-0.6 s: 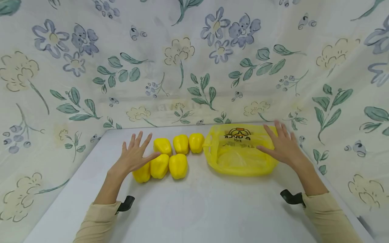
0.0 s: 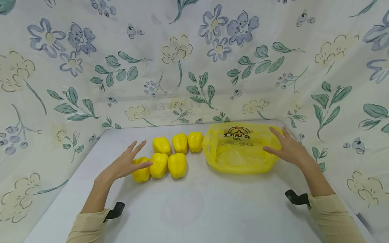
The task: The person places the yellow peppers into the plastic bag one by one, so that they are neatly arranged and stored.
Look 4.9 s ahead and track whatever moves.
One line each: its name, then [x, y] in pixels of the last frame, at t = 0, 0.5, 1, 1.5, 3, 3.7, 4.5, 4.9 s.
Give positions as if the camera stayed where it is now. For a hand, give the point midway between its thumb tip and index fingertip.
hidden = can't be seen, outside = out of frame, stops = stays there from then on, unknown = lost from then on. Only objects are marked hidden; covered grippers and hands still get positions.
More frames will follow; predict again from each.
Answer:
yellow bell pepper: [141, 171] [141, 171] [141, 169] [141, 169] [141, 152] [161, 143] [187, 139] [203, 138]
left hand: [144, 152] [142, 164] [141, 167] [140, 167] [139, 152] [159, 143] [184, 139] [200, 140]
right hand: [264, 138] [265, 141] [265, 144] [268, 145] stops

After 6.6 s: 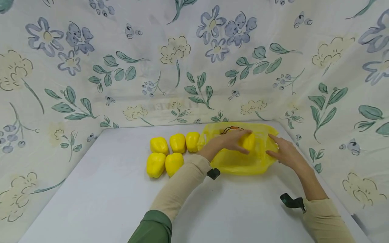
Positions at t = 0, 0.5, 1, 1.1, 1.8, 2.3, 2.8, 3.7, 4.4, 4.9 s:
yellow bell pepper: [248, 141] [254, 142] [256, 144] [256, 144] [253, 146] stops
left hand: [247, 142] [252, 142] [254, 143] [254, 143] [253, 144] [247, 139] [222, 140] [159, 152] [151, 164] [151, 166]

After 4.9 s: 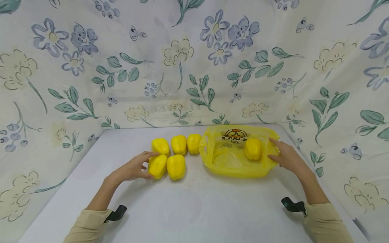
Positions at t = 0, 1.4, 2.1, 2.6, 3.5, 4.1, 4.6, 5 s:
yellow bell pepper: [157, 166] [156, 159] [163, 148] [177, 142] [200, 134] [222, 137] [233, 141] [235, 145]
left hand: [153, 167] [151, 159] [159, 148] [171, 143] [195, 134] [216, 138] [228, 142] [230, 145]

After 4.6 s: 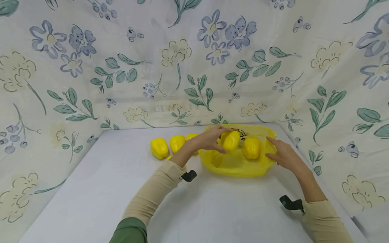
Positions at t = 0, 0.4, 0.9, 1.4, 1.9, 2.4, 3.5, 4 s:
yellow bell pepper: [230, 140] [233, 144] [237, 146] stops
left hand: [226, 142] [229, 145] [233, 146] [234, 144] [234, 144] [234, 144] [203, 136] [182, 149]

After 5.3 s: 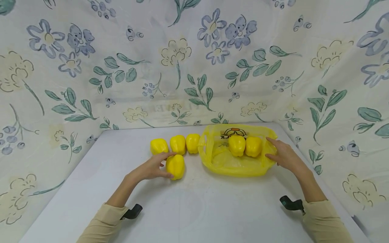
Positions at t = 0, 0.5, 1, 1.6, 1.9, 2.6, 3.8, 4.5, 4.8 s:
yellow bell pepper: [176, 167] [175, 167] [176, 166] [179, 155] [186, 147] [206, 135] [221, 139] stops
left hand: [171, 165] [171, 165] [172, 165] [175, 154] [182, 146] [202, 134] [218, 138] stops

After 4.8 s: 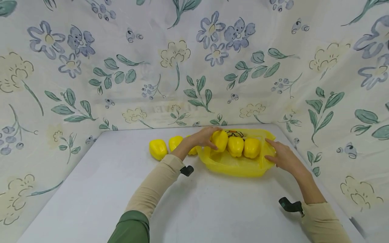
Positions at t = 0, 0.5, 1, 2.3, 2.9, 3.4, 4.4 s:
left hand: [217, 139] [217, 139] [215, 136] [153, 144] [153, 146] stops

